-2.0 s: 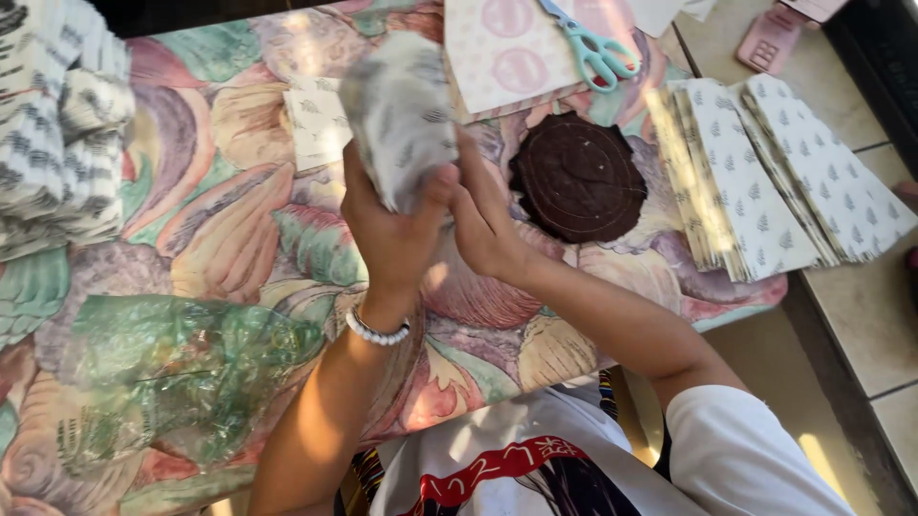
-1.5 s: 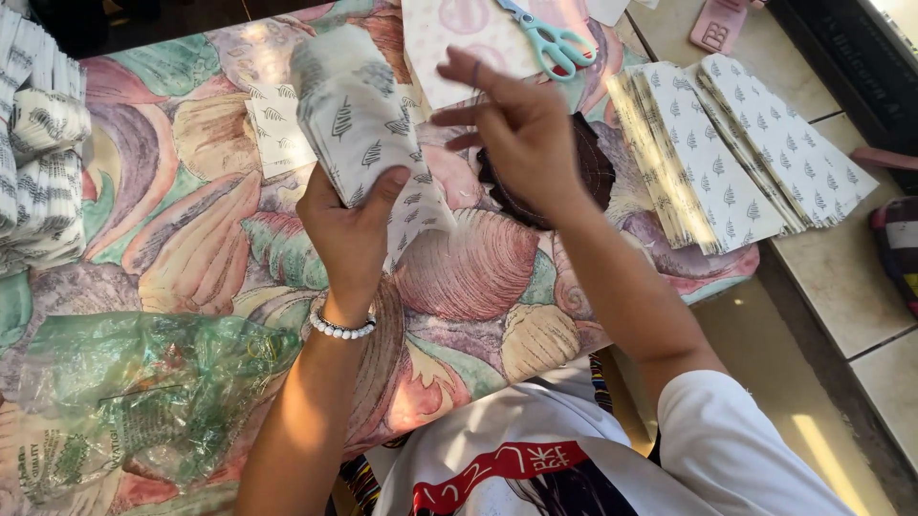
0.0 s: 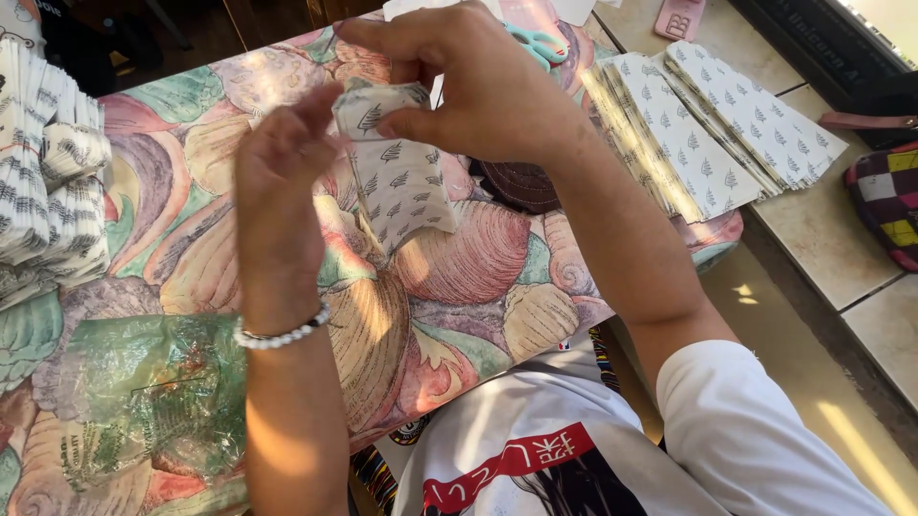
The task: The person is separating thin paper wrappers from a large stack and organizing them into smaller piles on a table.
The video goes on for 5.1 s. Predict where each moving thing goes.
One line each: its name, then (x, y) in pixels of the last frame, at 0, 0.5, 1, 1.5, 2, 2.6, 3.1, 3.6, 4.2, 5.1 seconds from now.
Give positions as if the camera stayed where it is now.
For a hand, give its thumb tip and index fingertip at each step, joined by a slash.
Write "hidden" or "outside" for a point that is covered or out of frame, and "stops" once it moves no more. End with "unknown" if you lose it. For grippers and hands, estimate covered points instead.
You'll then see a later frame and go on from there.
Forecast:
banded bundle of printed paper wrappers: (390, 151) (379, 151) (377, 145) (372, 151) (383, 146) (397, 145) (391, 144) (412, 135) (406, 125) (400, 140)
left hand: (346, 133)/(304, 158) (371, 158)/(312, 177) (371, 179)/(339, 179) (373, 188)/(333, 203) (398, 192)/(351, 179) (416, 185)/(389, 193) (411, 194)/(382, 184) (398, 191)/(391, 189) (402, 184)/(371, 158) (385, 200)/(345, 149)
right hand: (381, 122)/(337, 30) (408, 182)/(391, 146) (393, 188)/(417, 153) (387, 195)/(385, 145) (405, 173)/(385, 139) (410, 193)/(389, 123) (371, 195)/(362, 86) (395, 171)/(392, 90) (429, 188)/(455, 122) (419, 159)/(413, 135)

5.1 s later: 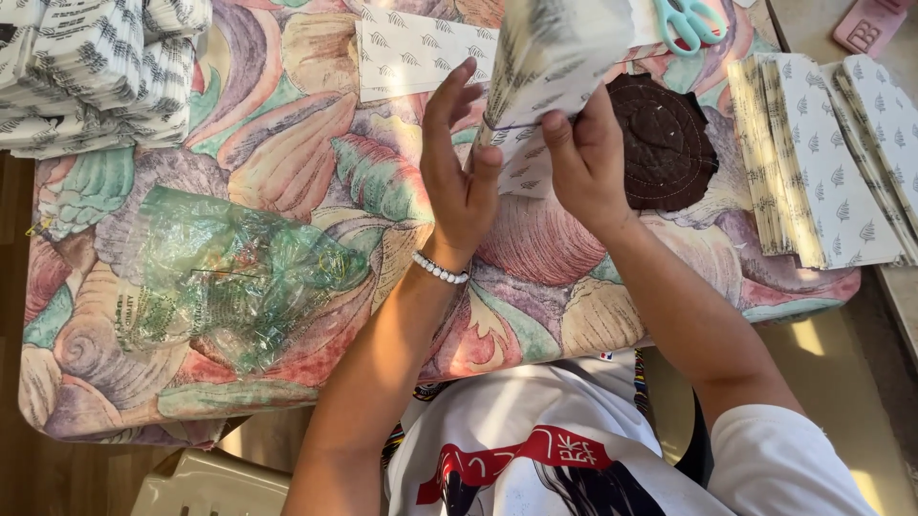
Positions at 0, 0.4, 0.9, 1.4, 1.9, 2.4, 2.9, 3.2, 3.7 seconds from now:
banded bundle of printed paper wrappers: (545, 86) (545, 91) (496, 93) (269, 17) (244, 37) (244, 18) (265, 4) (267, 14) (269, 19)
green plastic bag: (237, 275) (237, 275) (237, 275) (213, 272) (131, 237) stops
left hand: (502, 150)/(471, 81) (475, 147)/(475, 91) (472, 114)/(464, 102) (292, 331)/(298, 210) (175, 286)/(138, 170) (251, 135)/(155, 52) (331, 89)/(202, 43) (314, 95)/(225, 60) (308, 89)/(220, 56)
right hand: (551, 115)/(548, 85) (564, 118)/(566, 61) (520, 113)/(512, 70) outside (271, 27)/outside (278, 25)/outside outside outside outside

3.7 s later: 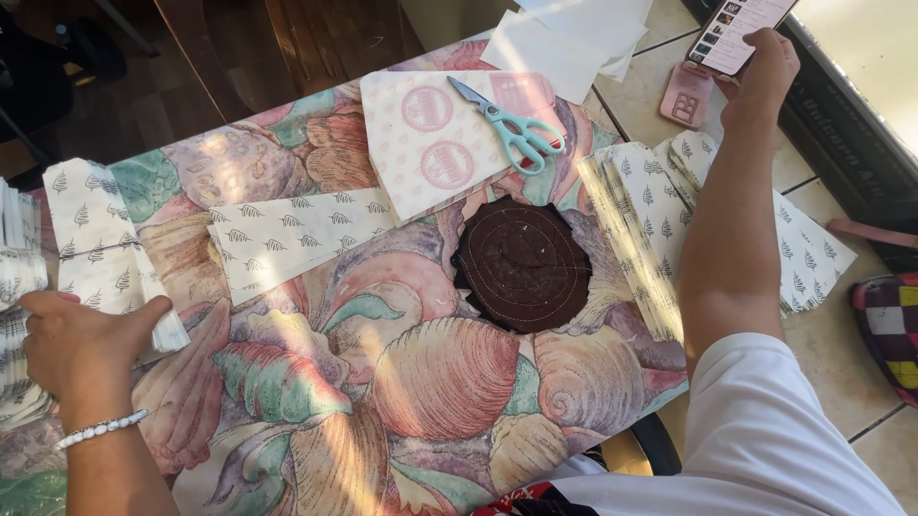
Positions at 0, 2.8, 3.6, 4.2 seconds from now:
white leaf-print paper wrapper: hidden (710, 192) (388, 374) (407, 324)
left hand: (168, 302)/(58, 307) outside (323, 370)/(328, 366) (311, 364)/(298, 351)
right hand: (751, 44)/(764, 39) (729, 205)/(732, 208) (411, 361)/(413, 314) (478, 288)/(484, 242)

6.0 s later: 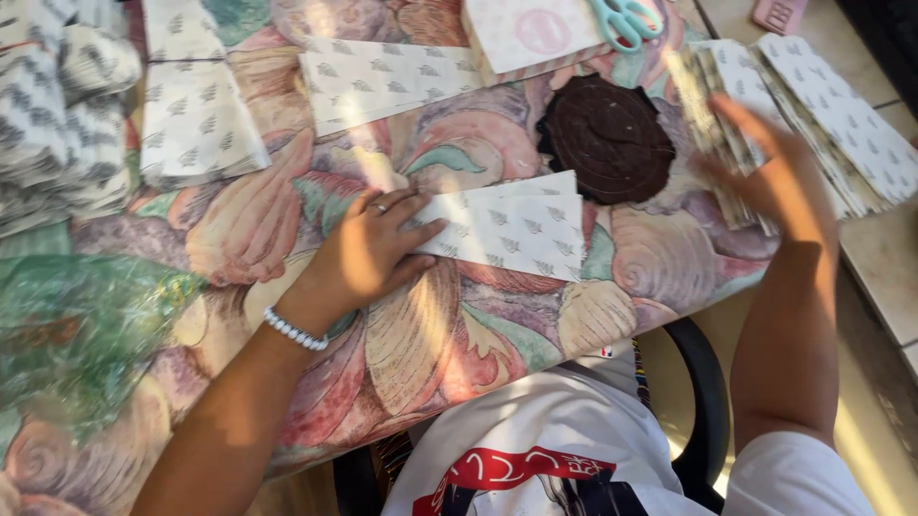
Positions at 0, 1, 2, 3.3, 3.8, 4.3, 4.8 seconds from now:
white leaf-print paper wrapper: hidden (796, 66) (510, 216) hidden (513, 295) (536, 251) (503, 264)
white leaf-print paper wrapper: hidden hidden hidden (526, 217) (495, 228) hidden hidden
left hand: (433, 261)/(443, 225) (447, 276)/(434, 205) (393, 214)/(398, 186) (440, 279)/(444, 223) (435, 296)/(431, 179) (380, 220)/(413, 182) (443, 301)/(445, 261)
right hand: (696, 173)/(706, 109) (831, 104)/(837, 97) (591, 158)/(604, 115) unknown

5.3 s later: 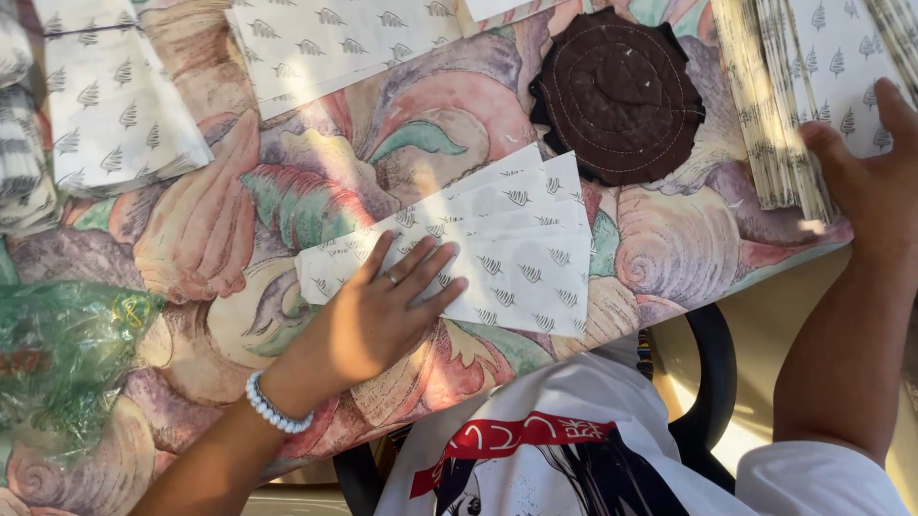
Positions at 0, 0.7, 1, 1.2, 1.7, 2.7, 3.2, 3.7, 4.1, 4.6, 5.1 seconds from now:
white leaf-print paper wrapper: (488, 280) (490, 258) (490, 258) (490, 258) hidden hidden hidden hidden hidden hidden hidden
white leaf-print paper wrapper: hidden (822, 56) (812, 75) (771, 68) (480, 256) (571, 239) (609, 231) (557, 214) (471, 250) (471, 267) (471, 267)
white leaf-print paper wrapper: hidden hidden hidden hidden hidden (472, 261) (463, 260) (444, 265) hidden hidden hidden
white leaf-print paper wrapper: hidden hidden hidden hidden hidden hidden hidden hidden hidden outside (738, 66)
left hand: (434, 319)/(463, 280) (446, 295)/(440, 222) (428, 286)/(414, 231) (409, 272)/(384, 216) (398, 258)/(404, 244) (339, 283)/(355, 271) (380, 278)/(402, 233) (303, 237)/(303, 181) (415, 288)/(444, 246) (397, 277)/(424, 252) (388, 273)/(362, 213)
right hand: (804, 123)/(873, 101) (822, 154)/(823, 136) (813, 147)/(836, 138) (806, 123)/(827, 117) (539, 259)/(541, 220) unknown

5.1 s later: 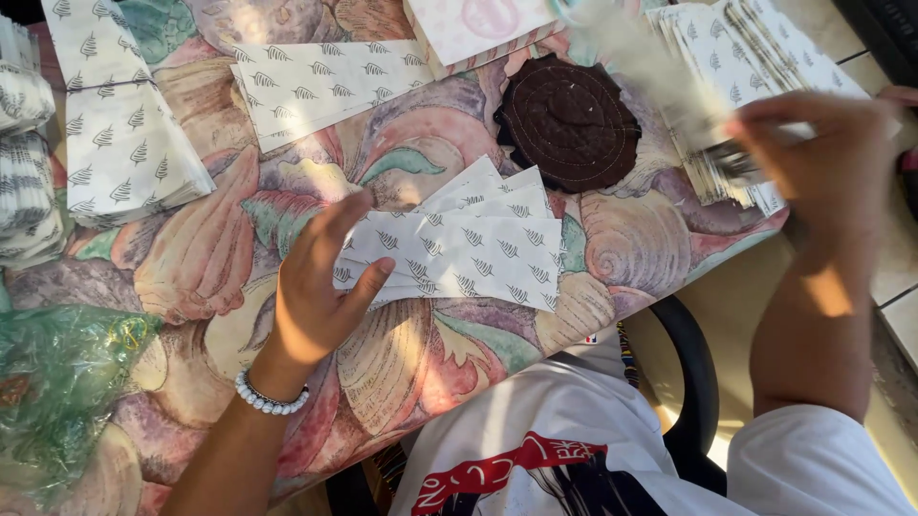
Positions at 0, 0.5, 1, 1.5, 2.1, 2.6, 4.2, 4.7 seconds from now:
white leaf-print paper wrapper: (660, 79) (459, 275) (490, 220) (626, 201) (493, 250) hidden (461, 316) (472, 264)
white leaf-print paper wrapper: hidden hidden hidden (417, 244) (454, 248) (483, 252) hidden hidden
left hand: (387, 256)/(364, 199) (400, 273)/(414, 262) (371, 245)/(375, 230) (344, 244)/(351, 235) (397, 288)/(347, 185) (401, 284)/(402, 246) (414, 358)/(421, 284) (430, 301)/(417, 221)
right hand: (744, 117)/(742, 112) (536, 245)/(537, 239) (575, 187)/(586, 129) (721, 176)/(746, 139) (591, 219)/(565, 208) unknown

